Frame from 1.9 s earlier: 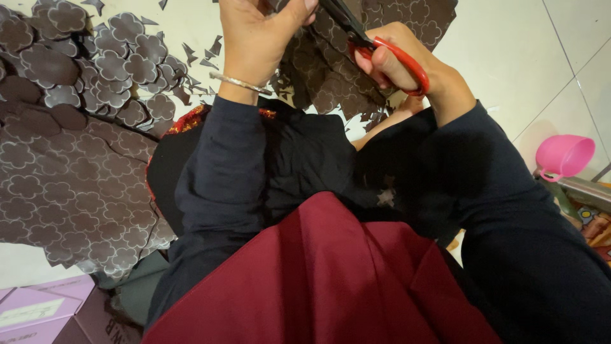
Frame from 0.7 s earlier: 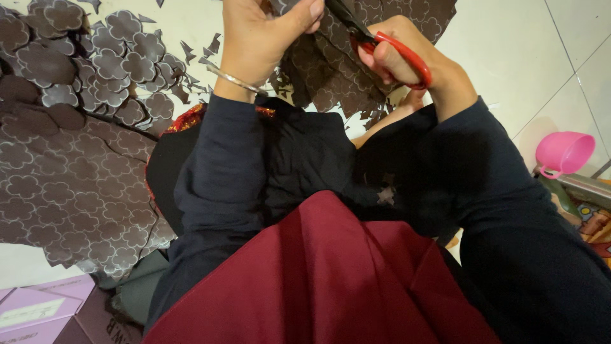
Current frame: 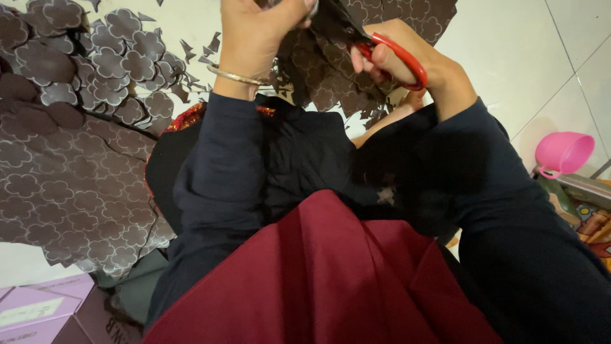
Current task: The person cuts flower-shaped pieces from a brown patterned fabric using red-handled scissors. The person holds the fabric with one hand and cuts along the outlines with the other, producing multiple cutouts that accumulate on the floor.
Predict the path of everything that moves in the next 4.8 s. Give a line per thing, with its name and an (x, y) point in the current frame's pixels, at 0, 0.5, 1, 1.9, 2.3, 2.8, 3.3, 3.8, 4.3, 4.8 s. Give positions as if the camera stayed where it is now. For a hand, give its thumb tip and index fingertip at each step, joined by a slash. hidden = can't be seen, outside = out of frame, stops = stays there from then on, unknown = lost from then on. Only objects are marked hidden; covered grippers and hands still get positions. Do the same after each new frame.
red-handled scissors: (368, 41) (370, 49) (373, 47) (383, 26) (419, 20) (367, 23) (363, 24) (363, 25) (366, 28) (368, 31)
small brown flower-shaped fabric piece: (307, 11) (304, 14) (301, 14) (349, 23) (379, 31) (324, 1) hidden hidden hidden hidden
left hand: outside/(306, 1) (318, 12)/(314, 6) (314, 12)/(310, 7) (354, 12)/outside (379, 38)/(382, 21) outside outside outside outside/(314, 1) outside/(314, 5)
right hand: (385, 58)/(368, 68) (384, 68)/(368, 76) (385, 62)/(379, 72) (358, 39)/(365, 36) (392, 14)/(390, 18) (359, 32)/(345, 35) (360, 41)/(344, 42) (370, 44)/(360, 49) (371, 47)/(372, 54) (372, 52)/(378, 57)

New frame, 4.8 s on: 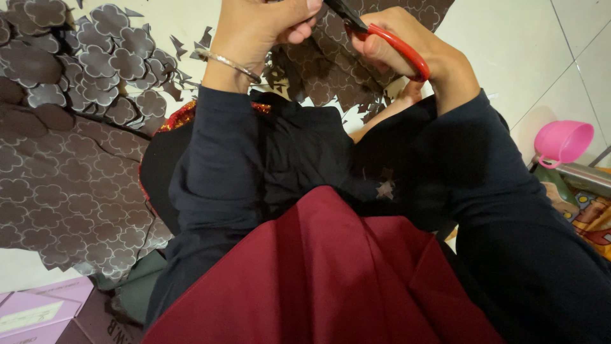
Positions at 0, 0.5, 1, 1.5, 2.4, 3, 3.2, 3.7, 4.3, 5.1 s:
red-handled scissors: (368, 30) (365, 29) (356, 25) (354, 23) (348, 22) (378, 16) (391, 12) (351, 4) (349, 6) (353, 12)
small brown flower-shaped fabric piece: hidden (309, 10) (308, 5) (308, 3) (314, 29) (344, 8) (351, 4) outside outside outside
left hand: outside/(311, 3) outside outside outside (324, 37)/(317, 38) (339, 8)/(334, 13) (345, 3)/(342, 8) outside outside outside
right hand: (372, 53)/(378, 56) (377, 50)/(368, 59) (366, 36)/(364, 55) (365, 34)/(363, 55) (327, 28)/(332, 14) (356, 15)/(362, 11) (365, 7)/(369, 8) (351, 3)/(339, 32) (354, 7)/(334, 37) (366, 10)/(345, 48)

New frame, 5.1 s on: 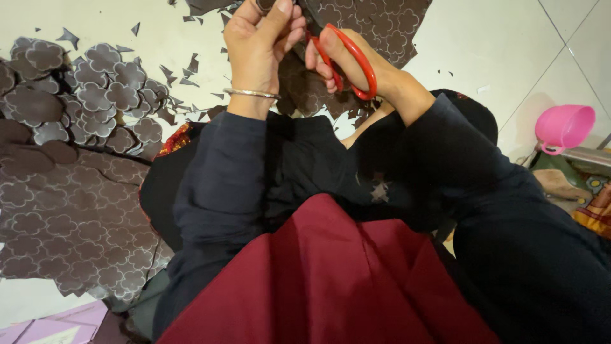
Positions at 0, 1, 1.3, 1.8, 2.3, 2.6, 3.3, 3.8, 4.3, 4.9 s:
red-handled scissors: (320, 34) (319, 70) (312, 69) (340, 56) (324, 39) (319, 41) (314, 39) (317, 39) (308, 42) (306, 44)
small brown flower-shaped fabric piece: (271, 5) (289, 51) (280, 51) (293, 19) (285, 15) (278, 15) (282, 18) hidden hidden hidden
left hand: (283, 1)/(284, 3) (281, 54)/(284, 56) (275, 53)/(276, 54) (301, 21)/(290, 10) (283, 4)/(279, 4) (278, 6)/(275, 1) (275, 6)/(274, 9) (280, 5)/(279, 10) (258, 4)/(256, 14) (262, 8)/(263, 15)
right hand: (330, 33)/(318, 69) (326, 78)/(326, 85) (311, 91)/(326, 93) (338, 61)/(334, 69) (336, 41)/(322, 68) (329, 41)/(325, 68) (322, 46)/(305, 65) (333, 46)/(326, 69) (312, 48)/(302, 66) (317, 51)/(318, 75)

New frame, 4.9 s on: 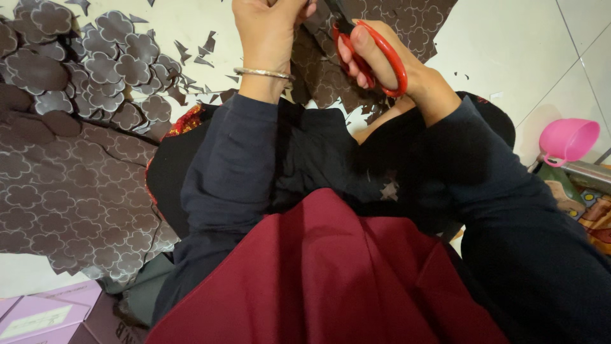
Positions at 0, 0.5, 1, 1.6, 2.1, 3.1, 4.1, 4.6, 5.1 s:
red-handled scissors: (349, 28) (352, 26) (375, 19) (398, 11) (403, 3) (347, 34) (351, 29) (351, 40) (352, 38)
left hand: outside outside outside/(274, 1) (346, 19)/outside (341, 10)/outside outside outside outside outside
right hand: (366, 35)/(353, 63) (355, 34)/(336, 50) (349, 19)/(346, 29) outside/(369, 3) outside (334, 57)/(335, 44) (350, 52)/(348, 56) (365, 52)/(356, 67) (369, 49)/(363, 68)

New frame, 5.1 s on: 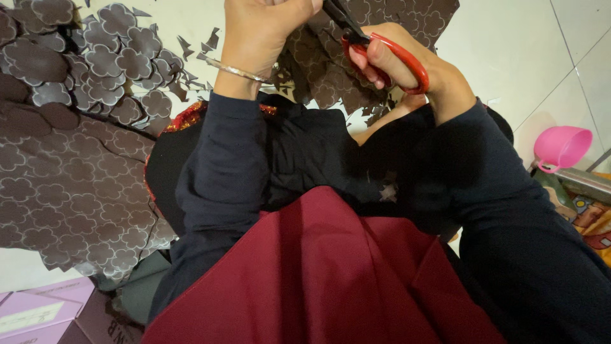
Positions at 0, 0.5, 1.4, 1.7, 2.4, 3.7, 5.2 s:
red-handled scissors: (363, 40) (363, 40) (369, 41) (400, 33) (405, 30) (365, 40) (361, 45)
right hand: (381, 50)/(371, 70) (394, 41)/(370, 79) (369, 59)/(363, 71) (365, 37)/(365, 40) (367, 28)/(370, 20) (366, 59)/(355, 62) (366, 54)/(363, 75)

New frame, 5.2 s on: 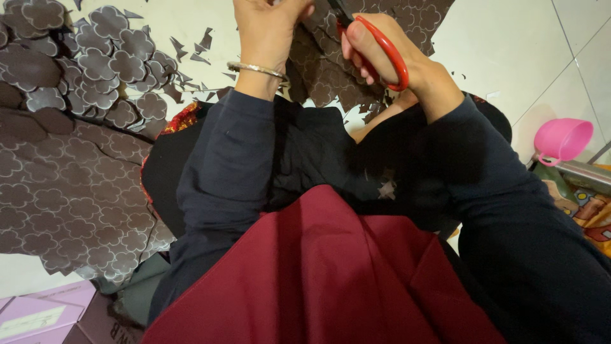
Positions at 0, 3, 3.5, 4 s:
red-handled scissors: (351, 23) (342, 34) (338, 32) (335, 28)
right hand: (356, 31)/(354, 58) (353, 33)/(341, 73) (371, 17)/(334, 82) (364, 17)/(328, 76)

